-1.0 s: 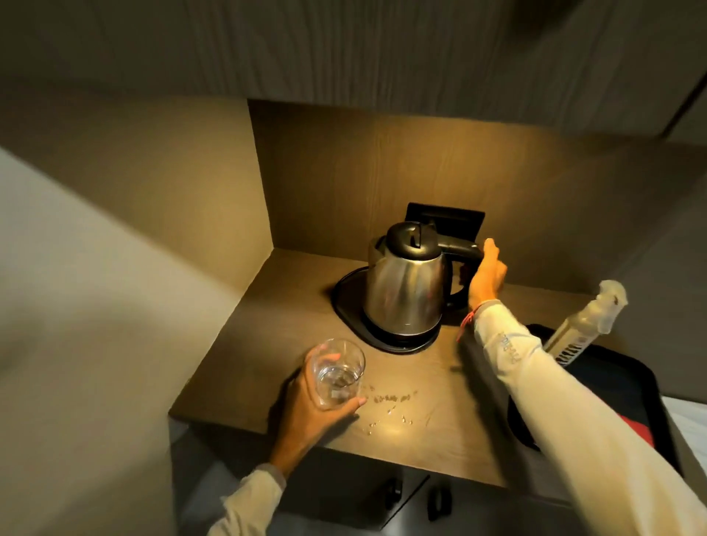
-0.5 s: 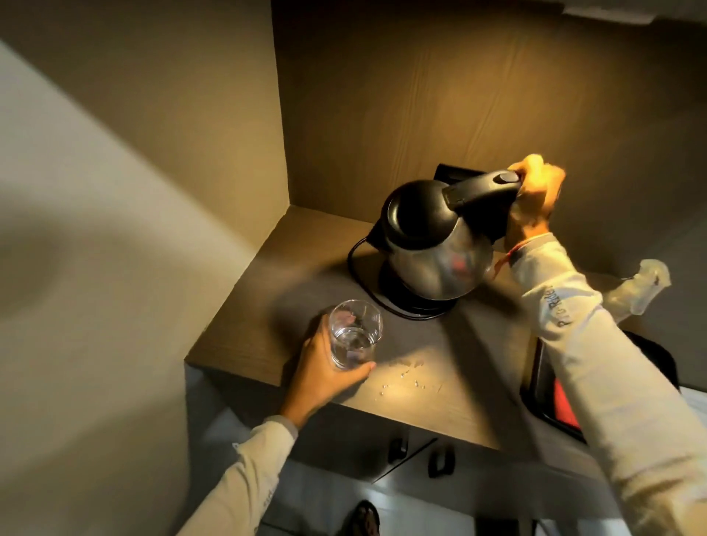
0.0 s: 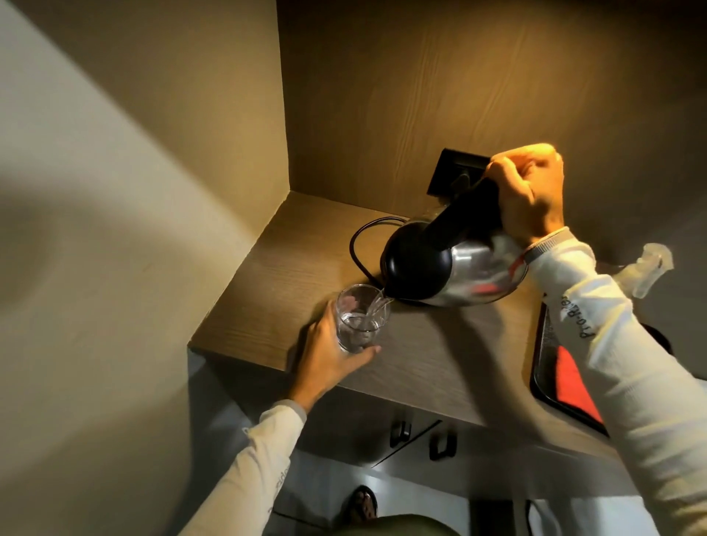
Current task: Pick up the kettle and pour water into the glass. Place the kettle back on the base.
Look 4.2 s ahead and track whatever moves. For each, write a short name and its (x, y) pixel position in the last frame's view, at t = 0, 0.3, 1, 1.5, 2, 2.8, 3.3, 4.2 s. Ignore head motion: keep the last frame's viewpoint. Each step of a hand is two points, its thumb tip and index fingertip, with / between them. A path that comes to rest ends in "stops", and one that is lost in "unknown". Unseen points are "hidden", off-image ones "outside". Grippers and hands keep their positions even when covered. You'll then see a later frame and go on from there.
stainless steel electric kettle: (458, 263) (456, 260) (451, 260) (443, 259) (450, 260) (441, 226) (437, 234) (436, 231)
red cloth: (574, 385) (574, 385) (574, 385) (574, 385) (574, 385) (574, 385) (574, 385) (608, 391)
left hand: (378, 347)/(349, 295) (379, 348)/(350, 296) (381, 349)/(352, 296) (380, 349)/(352, 296) (384, 354)/(342, 279) (439, 221)/(431, 199) (433, 234)/(428, 204) (542, 324)/(521, 257)
right hand: (486, 159)/(495, 184) (487, 155)/(507, 187) (475, 147)/(472, 160) (463, 146)/(459, 169) (489, 155)/(511, 190) (529, 199)/(510, 209) (526, 213)/(505, 219) (601, 409)/(591, 363)

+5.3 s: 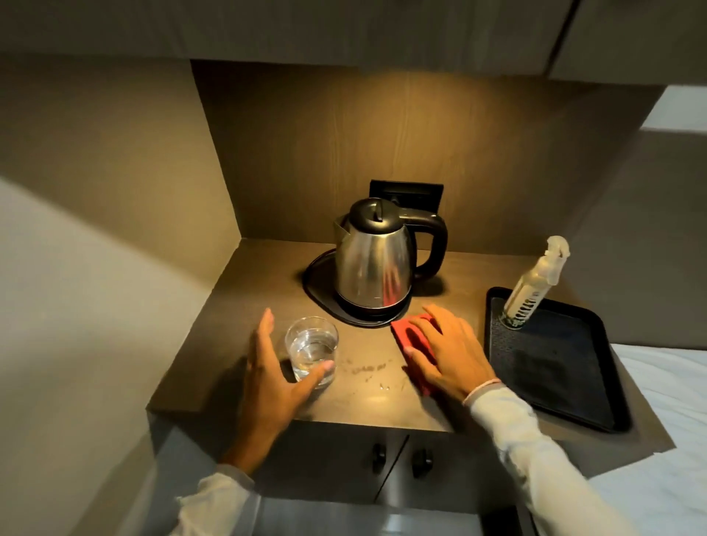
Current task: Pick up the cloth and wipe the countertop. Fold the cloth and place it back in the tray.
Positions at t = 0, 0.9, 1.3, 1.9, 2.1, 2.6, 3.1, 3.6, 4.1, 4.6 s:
clear drinking glass: (313, 351) (177, 328) (188, 308) (236, 307) (245, 308) (302, 336) (312, 339) (375, 329) stops
red cloth: (414, 348) (330, 344) (291, 386) (378, 353) (339, 350) (408, 379) (398, 410) (492, 419) (516, 380) (546, 349)
left hand: (332, 369)/(272, 312) (212, 354)/(183, 312) (220, 328)/(193, 290) (269, 331)/(237, 289) (273, 332)/(241, 290) (322, 364)/(296, 324) (328, 364)/(303, 325) (476, 406)/(468, 371) (506, 402)/(481, 378) (534, 315)/(556, 301)
right hand: (409, 349)/(414, 324) (291, 351)/(318, 320) (270, 416)/(268, 365) (356, 363)/(365, 326) (320, 369)/(321, 332) (401, 389)/(393, 354) (402, 443)/(376, 397) (543, 416)/(517, 393) (543, 338)/(517, 327) (589, 356)/(574, 308)

